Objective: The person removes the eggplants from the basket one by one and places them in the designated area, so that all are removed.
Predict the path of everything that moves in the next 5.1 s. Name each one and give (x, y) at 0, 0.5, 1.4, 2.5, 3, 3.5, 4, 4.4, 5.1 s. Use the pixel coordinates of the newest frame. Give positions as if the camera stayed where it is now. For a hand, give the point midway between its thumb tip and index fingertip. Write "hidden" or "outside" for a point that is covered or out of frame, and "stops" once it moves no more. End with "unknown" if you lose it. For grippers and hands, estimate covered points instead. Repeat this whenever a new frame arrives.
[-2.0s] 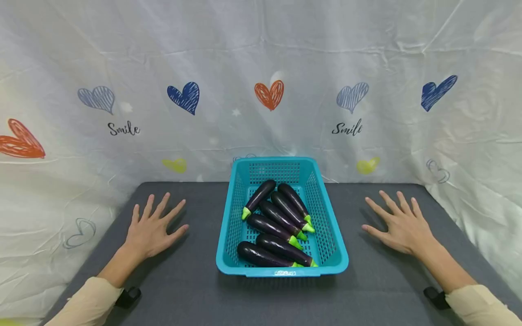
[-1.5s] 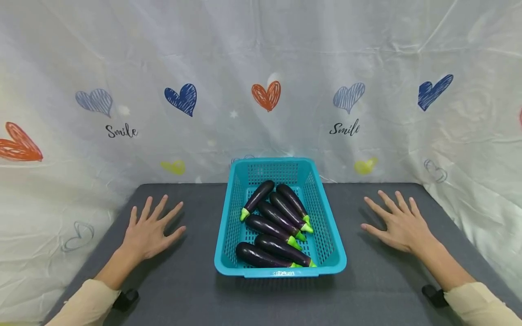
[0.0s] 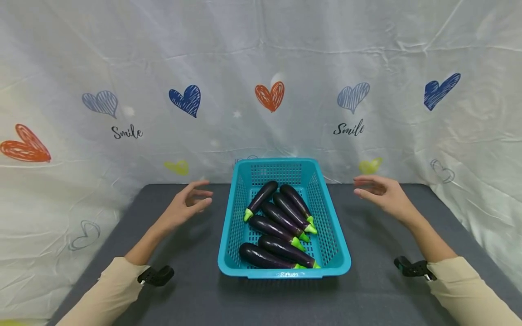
left hand: (207, 192) (232, 198) (238, 201) stops
right hand: (354, 186) (339, 189) (324, 174) (284, 151) (270, 158) (270, 169) (275, 177) (277, 184) (277, 187)

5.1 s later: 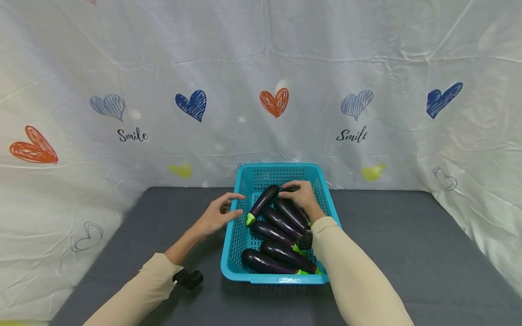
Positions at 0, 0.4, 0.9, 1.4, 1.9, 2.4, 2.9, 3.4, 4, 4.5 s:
purple eggplant with green stem: (299, 206) (298, 204) (298, 197) (289, 192) (287, 189) (281, 188) (280, 186) (288, 184) (301, 177) (314, 173)
right hand: (279, 191) (279, 185) (280, 176) (278, 168) (280, 165) (275, 168) (274, 169) (283, 167) (296, 160) (309, 159)

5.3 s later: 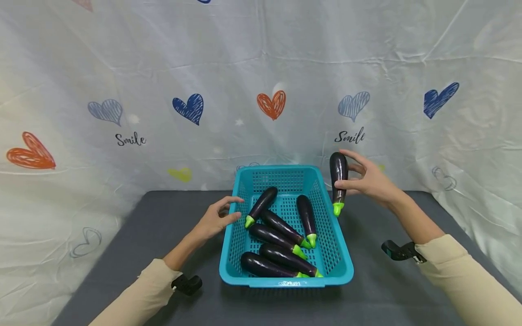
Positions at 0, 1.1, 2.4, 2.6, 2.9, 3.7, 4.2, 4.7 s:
purple eggplant with green stem: (338, 182) (355, 198) (341, 210) (341, 210) (343, 211) (339, 211) stops
right hand: (338, 167) (354, 184) (337, 198) (337, 199) (337, 199) (339, 198) (345, 195) (353, 186)

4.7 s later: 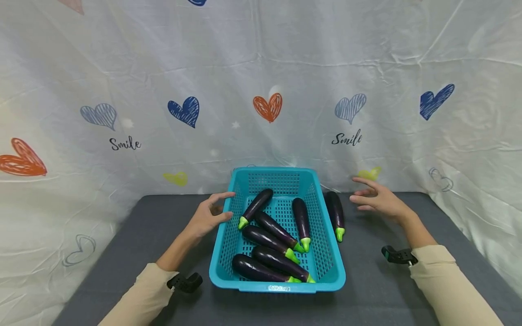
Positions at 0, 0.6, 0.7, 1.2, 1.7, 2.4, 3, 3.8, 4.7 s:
right hand: (351, 188) (331, 172) (326, 169) (299, 160) (272, 164) (259, 181) (259, 190) (257, 195) (255, 196)

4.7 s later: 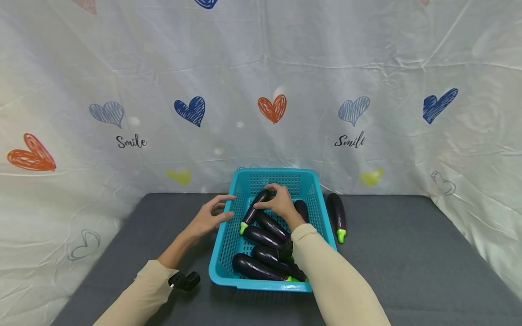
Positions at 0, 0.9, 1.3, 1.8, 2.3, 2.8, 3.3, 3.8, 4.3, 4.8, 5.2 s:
purple eggplant with green stem: (255, 209) (255, 206) (255, 201) (254, 193) (259, 190) (264, 186) (271, 182) (284, 184) (295, 186) (304, 187) (312, 185)
right hand: (258, 195) (259, 190) (258, 183) (256, 175) (262, 171) (265, 166) (273, 161) (285, 162) (296, 164) (305, 166) (313, 166)

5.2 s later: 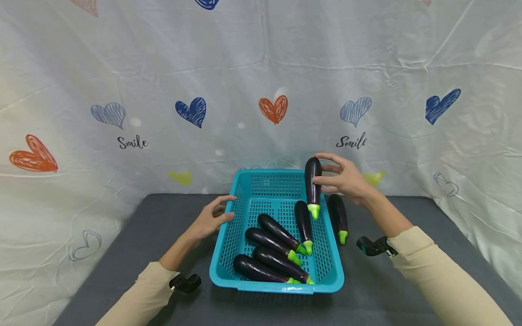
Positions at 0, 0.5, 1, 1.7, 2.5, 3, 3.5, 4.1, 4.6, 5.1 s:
purple eggplant with green stem: (313, 186) (326, 184) (345, 182) (360, 195) (366, 208) (363, 212) (359, 215) (354, 214) stops
right hand: (314, 167) (326, 166) (345, 164) (358, 176) (364, 192) (361, 197) (355, 200) stops

